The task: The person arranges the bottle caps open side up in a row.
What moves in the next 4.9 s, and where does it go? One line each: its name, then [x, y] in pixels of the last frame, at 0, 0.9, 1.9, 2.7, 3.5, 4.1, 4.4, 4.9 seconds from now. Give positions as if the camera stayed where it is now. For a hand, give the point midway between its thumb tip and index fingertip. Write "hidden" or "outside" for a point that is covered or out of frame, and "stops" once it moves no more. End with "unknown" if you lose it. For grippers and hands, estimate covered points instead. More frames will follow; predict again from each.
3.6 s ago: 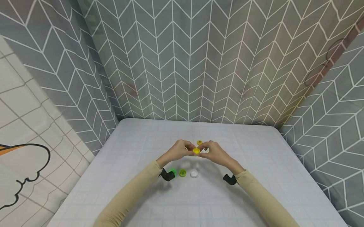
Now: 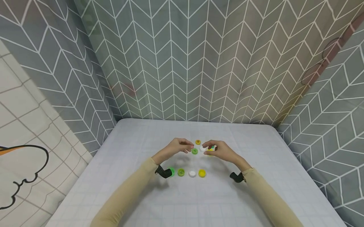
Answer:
right hand: [202, 151] [196, 147] [195, 153] [195, 151] [195, 153] [195, 148] stops

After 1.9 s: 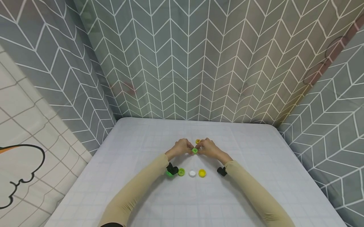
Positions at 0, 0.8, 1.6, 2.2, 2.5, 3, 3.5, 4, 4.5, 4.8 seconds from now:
light green bottle cap: [195, 151] [195, 150] [194, 151] [195, 147] [195, 146] [196, 147] [197, 148] [204, 151] [212, 162] [213, 166]
left hand: [193, 153] [193, 152] [193, 153] [193, 149] [194, 146] [195, 150] [196, 152] [204, 155] [211, 165] [212, 170]
right hand: [195, 153] [195, 151] [195, 153] [195, 148] [195, 147] [196, 149] [197, 151] [206, 154] [213, 164] [214, 169]

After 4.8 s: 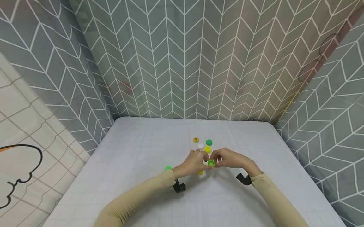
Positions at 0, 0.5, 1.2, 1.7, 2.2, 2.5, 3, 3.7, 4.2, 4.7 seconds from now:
light green bottle cap: [211, 163] [209, 171] stops
orange-yellow bottle cap: [196, 140] [196, 140] [196, 140] [196, 140] [196, 140] [196, 140] [196, 140] [196, 140] [196, 140] [199, 133]
left hand: [210, 167] [209, 176] [209, 177] [206, 163] [195, 148] [191, 138] [189, 133] [194, 142] [194, 141] [198, 135]
right hand: [212, 166] [212, 173] [211, 175] [208, 162] [208, 146] [207, 136] [200, 131] [196, 141] [196, 141] [199, 135]

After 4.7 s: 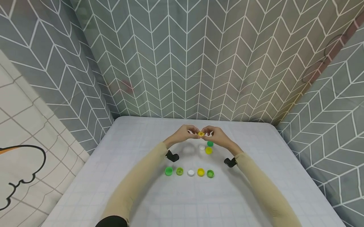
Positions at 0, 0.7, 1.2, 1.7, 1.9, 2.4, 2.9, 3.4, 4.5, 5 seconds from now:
orange-yellow bottle cap: [201, 134] [204, 148] [204, 144] [204, 144] [203, 145] [204, 146] [209, 144] [220, 153] [221, 174] [220, 174]
left hand: [199, 136] [201, 151] [203, 146] [203, 144] [204, 146] [204, 148] [209, 147] [219, 157] [219, 178] [219, 179]
right hand: [201, 136] [205, 151] [206, 146] [206, 147] [205, 147] [205, 148] [210, 146] [221, 156] [222, 177] [223, 176]

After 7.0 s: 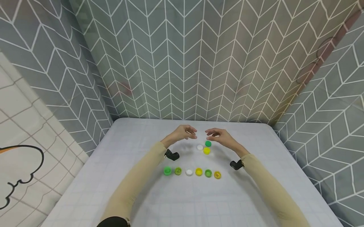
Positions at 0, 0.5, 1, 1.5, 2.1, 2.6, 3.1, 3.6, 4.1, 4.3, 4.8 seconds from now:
left hand: [196, 135] [198, 141] [199, 147] [199, 150] [199, 146] [200, 144] [203, 151] [203, 152] [204, 148] stops
right hand: [206, 136] [202, 141] [200, 147] [200, 149] [200, 146] [201, 144] [205, 151] [206, 151] stops

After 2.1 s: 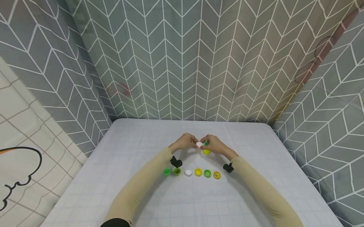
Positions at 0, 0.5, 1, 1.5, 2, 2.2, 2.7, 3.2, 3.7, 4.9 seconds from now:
white bottle cap: [199, 144] [200, 141] [203, 148] [204, 149] [205, 146] [205, 145] [204, 147] [204, 148] [207, 147] [226, 169]
left hand: [198, 146] [199, 144] [202, 151] [202, 152] [203, 148] [203, 148] [204, 148] [204, 151] [206, 151] [225, 174]
right hand: [199, 146] [200, 144] [204, 151] [205, 151] [207, 147] [208, 147] [206, 149] [205, 150] [208, 150] [229, 172]

